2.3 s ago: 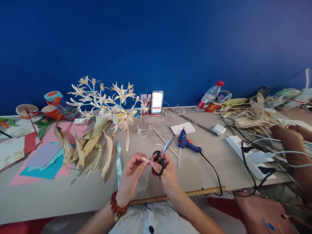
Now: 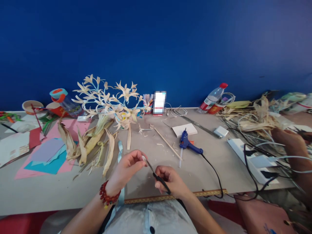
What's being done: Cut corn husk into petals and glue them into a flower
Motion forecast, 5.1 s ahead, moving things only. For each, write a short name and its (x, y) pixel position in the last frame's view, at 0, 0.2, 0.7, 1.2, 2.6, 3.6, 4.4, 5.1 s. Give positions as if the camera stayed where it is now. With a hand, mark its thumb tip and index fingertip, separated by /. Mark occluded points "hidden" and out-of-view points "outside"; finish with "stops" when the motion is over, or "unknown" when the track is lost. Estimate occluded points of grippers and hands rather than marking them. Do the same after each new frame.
black-handled scissors: (156, 175) (155, 175) (156, 175) (156, 175) (157, 164) stops
small corn husk petal: (143, 158) (144, 159) (144, 160) (145, 163) (149, 162) (158, 162) (155, 162) (163, 161)
left hand: (146, 162)/(142, 164) (147, 162)/(143, 165) (146, 162)/(143, 164) (146, 163)/(146, 164) (145, 163)/(147, 153) (141, 158)/(144, 160) (153, 162)/(156, 166) (145, 159)/(148, 164)
right hand: (155, 185)/(160, 181) (155, 185)/(160, 181) (154, 185)/(161, 181) (154, 186)/(161, 181) (152, 163)/(154, 169) (160, 159)/(159, 163) (158, 163)/(157, 167) (165, 160)/(164, 164)

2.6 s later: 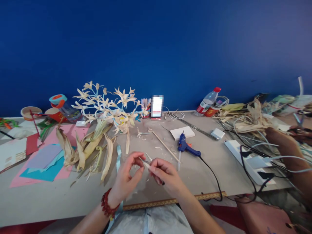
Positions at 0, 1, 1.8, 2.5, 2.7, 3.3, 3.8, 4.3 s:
small corn husk petal: (147, 165) (156, 165) (153, 166) (161, 164) (155, 166) (154, 164) (152, 164) (156, 164)
left hand: (143, 166)/(145, 157) (140, 162)/(142, 164) (150, 166)/(153, 170) (143, 163)/(146, 167) (151, 166)/(152, 168) (149, 162)/(153, 166) (150, 163)/(154, 167) (148, 166)/(150, 171)
right hand: (150, 166)/(152, 173) (158, 162)/(157, 166) (155, 166)/(155, 170) (162, 163)/(161, 167) (157, 164)/(157, 168) (158, 164)/(157, 167) (157, 164)/(156, 165) (161, 160)/(160, 163)

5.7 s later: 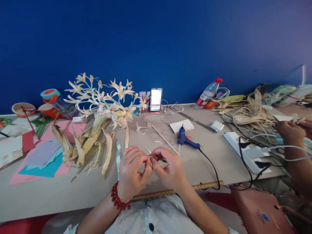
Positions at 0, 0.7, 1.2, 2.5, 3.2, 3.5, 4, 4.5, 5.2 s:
small corn husk petal: (150, 157) (153, 157) (152, 158) (152, 161) (152, 166) (151, 166) (152, 166) (147, 163) (151, 165)
left hand: (147, 160)/(150, 164) (146, 161)/(148, 165) (146, 160)/(148, 166) (147, 159)/(150, 162) (149, 164)/(149, 168) (149, 164)/(148, 169) (148, 164)/(147, 169) (145, 163)/(144, 166) (147, 165)/(146, 169)
right hand: (153, 160)/(151, 160) (159, 157)/(159, 161) (158, 156)/(158, 161) (157, 159)/(157, 161) (153, 164)/(156, 165) (152, 165)/(155, 167) (154, 163)/(157, 165) (158, 159)/(160, 163) (158, 160)/(156, 159)

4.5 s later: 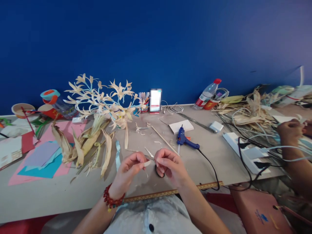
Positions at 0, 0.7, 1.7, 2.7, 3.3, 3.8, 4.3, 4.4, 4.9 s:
small corn husk petal: (147, 164) (150, 166) (148, 123) hidden hidden hidden hidden hidden hidden
long tapered corn husk piece: (126, 138) (126, 138) (126, 138) (126, 138) (127, 134) (127, 139) (145, 156) (146, 156) (146, 154)
left hand: (145, 163)/(143, 166) (147, 165)/(145, 169) (143, 153)/(142, 158) (109, 157)/(109, 154) (129, 144)/(129, 142) (123, 149)/(125, 144) (141, 168)/(141, 162) (143, 167)/(144, 165) (145, 163)/(144, 167)
right hand: (157, 160)/(160, 163) (157, 160)/(156, 160) (150, 124)/(150, 124) (163, 165)/(161, 165) (164, 164)/(162, 165) (165, 165)/(162, 166) (144, 164)/(148, 167) (145, 165)/(149, 169) (149, 166)/(152, 170)

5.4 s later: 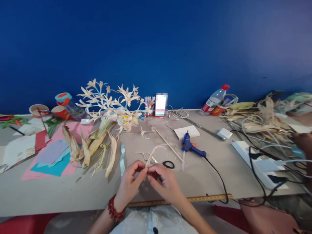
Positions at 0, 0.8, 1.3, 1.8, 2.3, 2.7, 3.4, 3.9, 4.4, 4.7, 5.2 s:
long tapered corn husk piece: (150, 159) (110, 143) (107, 145) (116, 149) (145, 160) (147, 161) (147, 161) (146, 162) (146, 160) (146, 160) (138, 172)
left hand: (145, 168)/(146, 172) (116, 158)/(112, 158) (109, 156)/(105, 158) (117, 164)/(114, 171) (142, 174)/(139, 184) (142, 169)/(140, 176) (141, 171)/(140, 178) (144, 171)/(143, 179) (142, 173)/(141, 180) (141, 173)/(140, 180) (133, 179)/(130, 189)
right hand: (149, 175)/(147, 176) (157, 170)/(155, 173) (155, 171)/(153, 175) (147, 173)/(146, 175) (144, 173)/(148, 175) (148, 171)/(151, 175) (146, 173)/(150, 175) (147, 175)/(150, 176) (148, 175)/(149, 176) (147, 176)/(150, 177) (156, 168)/(156, 169)

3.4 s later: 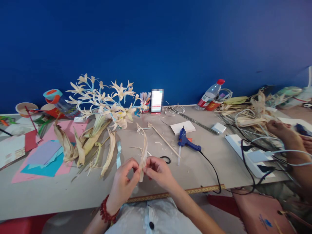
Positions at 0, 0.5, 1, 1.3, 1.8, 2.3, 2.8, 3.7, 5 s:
long tapered corn husk piece: (143, 158) (143, 159) (143, 156) (142, 157) (134, 169) (101, 147) (103, 151) stops
narrow corn husk strip: hidden hidden hidden hidden (151, 168) (174, 150) (159, 155) (167, 159) (174, 158)
thin wooden stick: (164, 140) (164, 140) (164, 140) (164, 140) (164, 140) (164, 140) (164, 140) (151, 163) (149, 170)
left hand: (138, 168)/(137, 175) (140, 168)/(140, 175) (138, 169)/(138, 176) (138, 170)/(137, 177) (130, 176)/(127, 186) (101, 153)/(99, 155) (148, 166)/(148, 173) (149, 166)/(149, 174) (147, 170)/(147, 176)
right hand: (143, 169)/(147, 171) (144, 171)/(147, 171) (145, 171)/(146, 172) (144, 172)/(147, 173) (153, 163)/(153, 164) (170, 155)/(171, 161) (154, 159)/(153, 163) (153, 167)/(153, 176) (150, 170)/(152, 182)

